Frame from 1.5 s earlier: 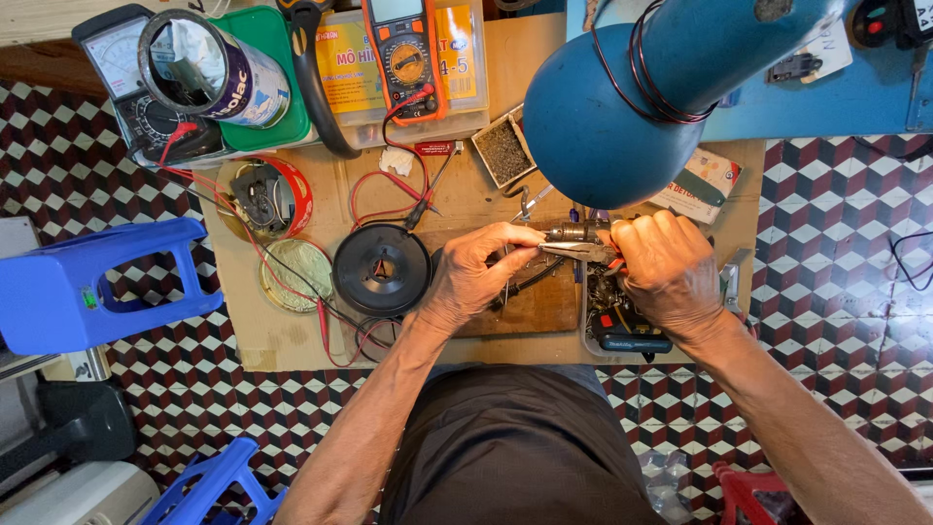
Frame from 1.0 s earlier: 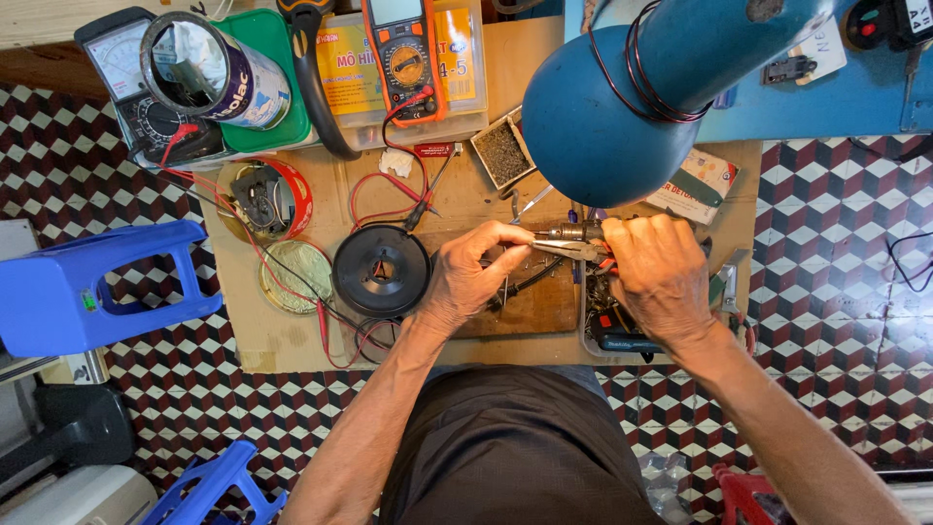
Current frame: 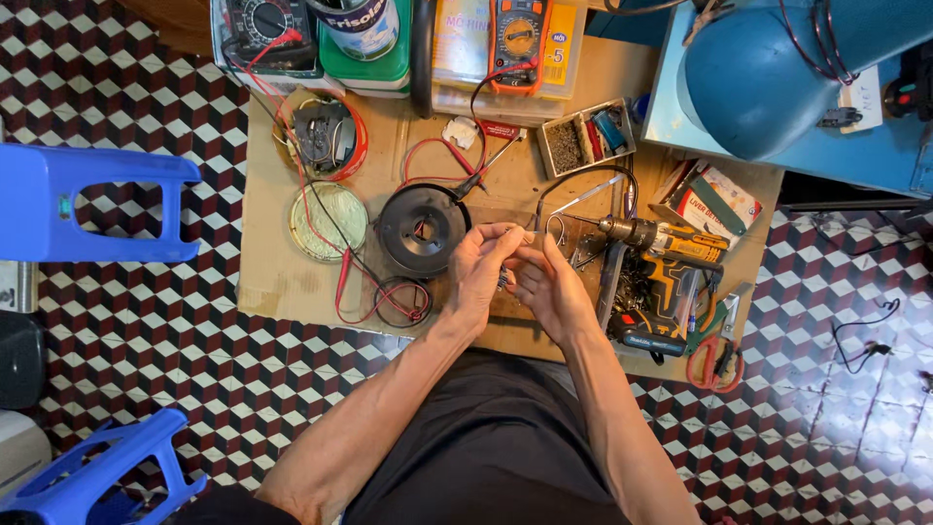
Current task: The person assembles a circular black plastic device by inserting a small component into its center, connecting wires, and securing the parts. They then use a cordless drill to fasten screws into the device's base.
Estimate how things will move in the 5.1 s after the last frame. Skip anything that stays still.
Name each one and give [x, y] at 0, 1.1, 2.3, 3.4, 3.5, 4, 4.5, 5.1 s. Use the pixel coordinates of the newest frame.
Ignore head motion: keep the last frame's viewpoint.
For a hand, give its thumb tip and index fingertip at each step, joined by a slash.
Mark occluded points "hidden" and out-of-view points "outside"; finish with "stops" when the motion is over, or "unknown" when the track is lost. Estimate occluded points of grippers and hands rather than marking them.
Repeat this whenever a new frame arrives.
small round black connector with wires: [506, 279] [555, 283] hidden hidden hidden hidden hidden hidden
black power cord: [614, 169] [614, 169] [586, 165] [618, 163] stops
left hand: [513, 234]/[512, 232] [542, 287]/[547, 261] [490, 254]/[487, 251] [494, 229]/[492, 227] stops
right hand: [551, 242]/[519, 254] [622, 276]/[602, 285] [515, 275]/[515, 261] [510, 258]/[505, 260] [513, 256]/[507, 259] [518, 252]/[518, 258] [526, 275]/[519, 275] [512, 266]/[508, 267]

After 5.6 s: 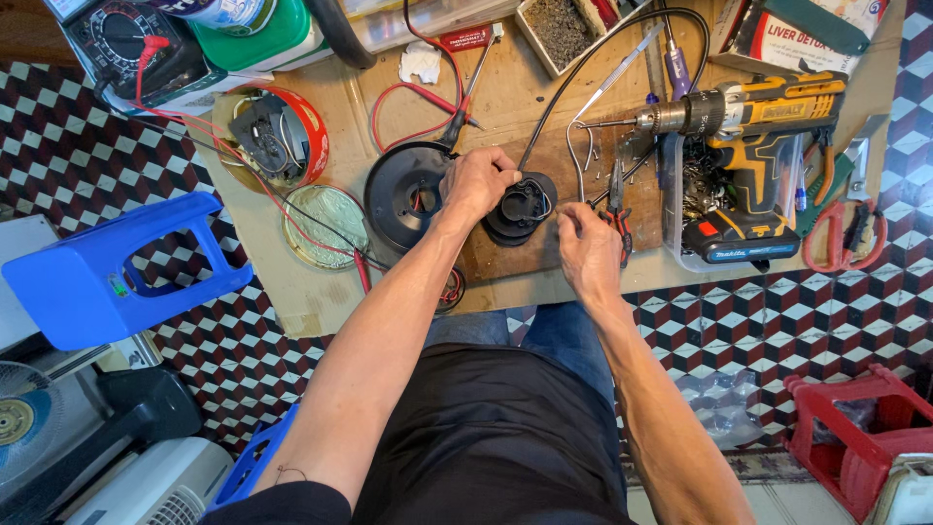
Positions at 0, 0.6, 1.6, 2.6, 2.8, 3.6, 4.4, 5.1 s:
left hand: [519, 176]/[511, 174] [519, 176]/[512, 172] [518, 177]/[512, 172] [517, 177]/[510, 173] [518, 179]/[511, 173] [519, 177]/[511, 172] [513, 198]/[513, 185] [516, 208]/[514, 199]
right hand: [565, 215]/[562, 211] [545, 210]/[550, 203] [541, 218]/[546, 206] [542, 211]/[551, 204] [543, 210]/[553, 206] [529, 214]/[542, 208] stops

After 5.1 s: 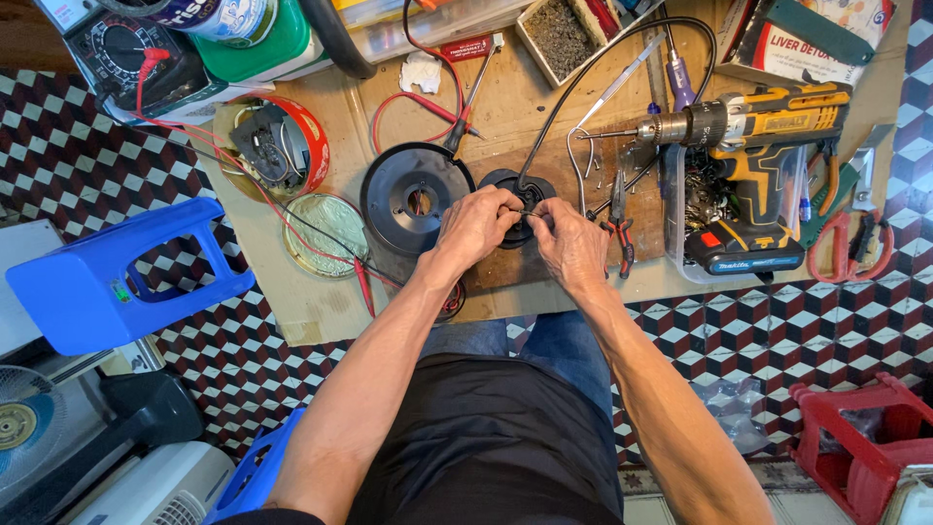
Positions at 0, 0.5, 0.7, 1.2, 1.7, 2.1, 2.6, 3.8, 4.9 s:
small round black connector with wires: hidden hidden hidden hidden hidden hidden hidden [509, 200] [556, 230]
black power cord: [674, 20] [674, 21] [673, 20] [672, 21] [680, 20] [674, 20] [675, 22] [679, 32] [666, 83]
left hand: [517, 217]/[514, 208] [517, 207]/[516, 209] [518, 205]/[517, 204] [519, 203]/[517, 206] [521, 206]/[518, 209] [517, 205]/[515, 209] [517, 204]/[516, 207] [502, 156]/[531, 172] [527, 215]/[555, 203]
right hand: [531, 220]/[542, 215] [531, 220]/[542, 211] [531, 221]/[542, 212] [551, 226]/[561, 211] [540, 227]/[531, 229] [529, 216]/[522, 218] [546, 221]/[542, 216] [560, 234]/[560, 227] [620, 231]/[616, 218]

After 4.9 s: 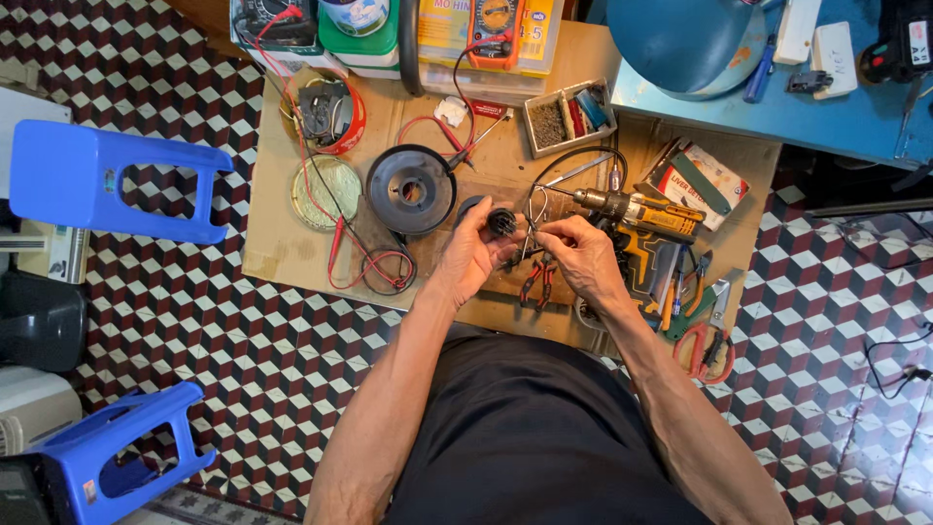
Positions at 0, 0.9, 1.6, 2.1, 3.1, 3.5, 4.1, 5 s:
small round black connector with wires: [500, 223] [506, 203] [499, 206] [498, 207] [492, 218] stops
black power cord: [593, 149] [609, 131] [612, 130] [613, 127] [611, 130] stops
left hand: [484, 201]/[506, 207] [487, 182]/[506, 176] [495, 190]/[508, 180] [499, 195]/[499, 181] [489, 207]/[497, 207] [483, 205]/[493, 213] [485, 207]/[494, 210] [492, 207]/[493, 202]
right hand: [542, 239]/[543, 234] [530, 215]/[530, 213] [522, 220]/[523, 213] [523, 218]/[521, 212] [519, 224]/[519, 218] stops

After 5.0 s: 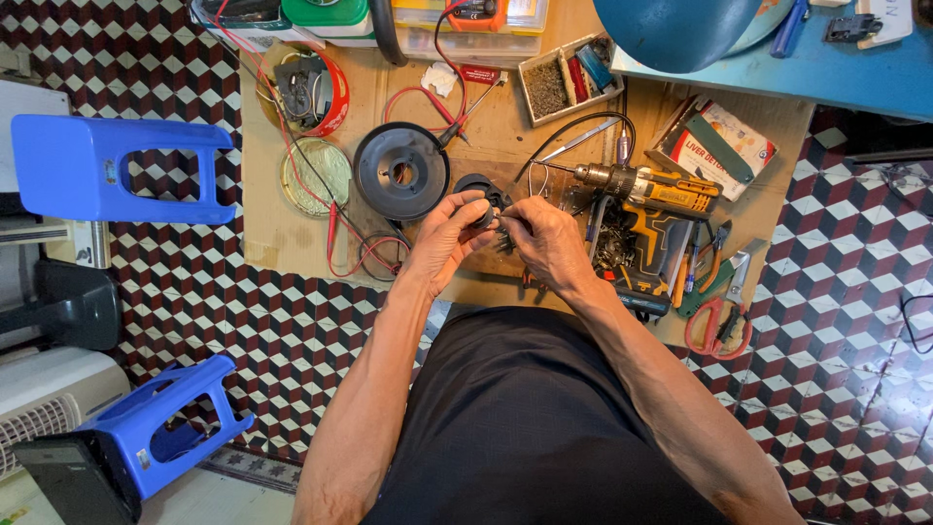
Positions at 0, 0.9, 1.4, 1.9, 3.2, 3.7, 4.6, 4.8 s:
small round black connector with wires: [481, 216] [484, 218] [487, 218] [490, 217] [521, 219] [529, 223] stops
black power cord: [605, 115] [601, 112] [603, 112] [605, 110] [620, 109] stops
left hand: [477, 204]/[479, 196] [479, 207]/[486, 200] [482, 208]/[493, 196] [482, 206]/[497, 194] [511, 208]/[522, 197] [520, 213]/[525, 202] [526, 215]/[526, 206] [527, 215]/[526, 206]
right hand: [506, 224]/[507, 218] [506, 226]/[511, 217] [506, 226]/[514, 221] [508, 225]/[515, 217] [546, 228]/[537, 231] [559, 225]/[551, 229] stops

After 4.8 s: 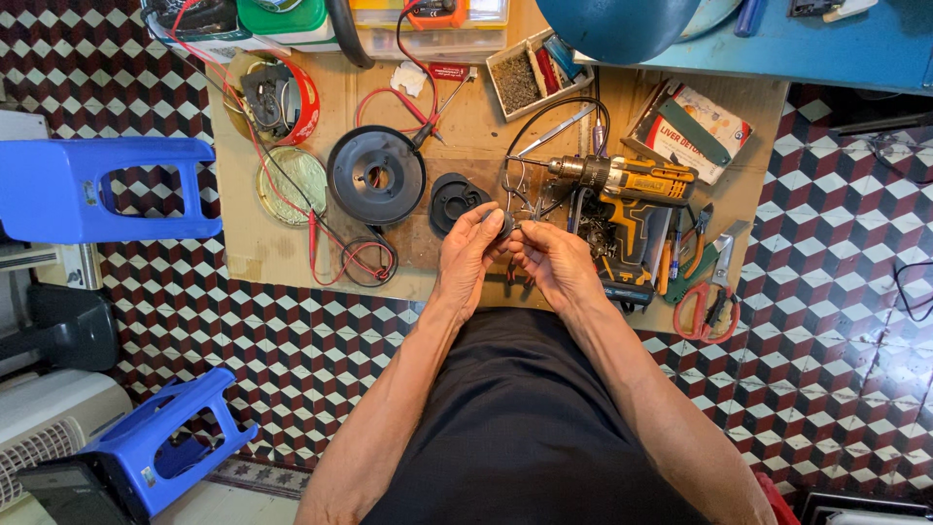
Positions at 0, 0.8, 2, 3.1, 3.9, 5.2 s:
small round black connector with wires: [501, 226] [498, 227] [501, 217] [509, 211] [443, 244] [444, 218]
left hand: [493, 217]/[494, 207] [489, 216]/[492, 205] [492, 209]/[496, 201] [494, 202]/[503, 194] [451, 252]/[443, 224] [453, 225]/[444, 202]
right hand: [530, 225]/[521, 226] [530, 223]/[522, 225] [527, 217]/[522, 223] [531, 213]/[528, 220] [473, 235]/[471, 242] [470, 232]/[477, 226]

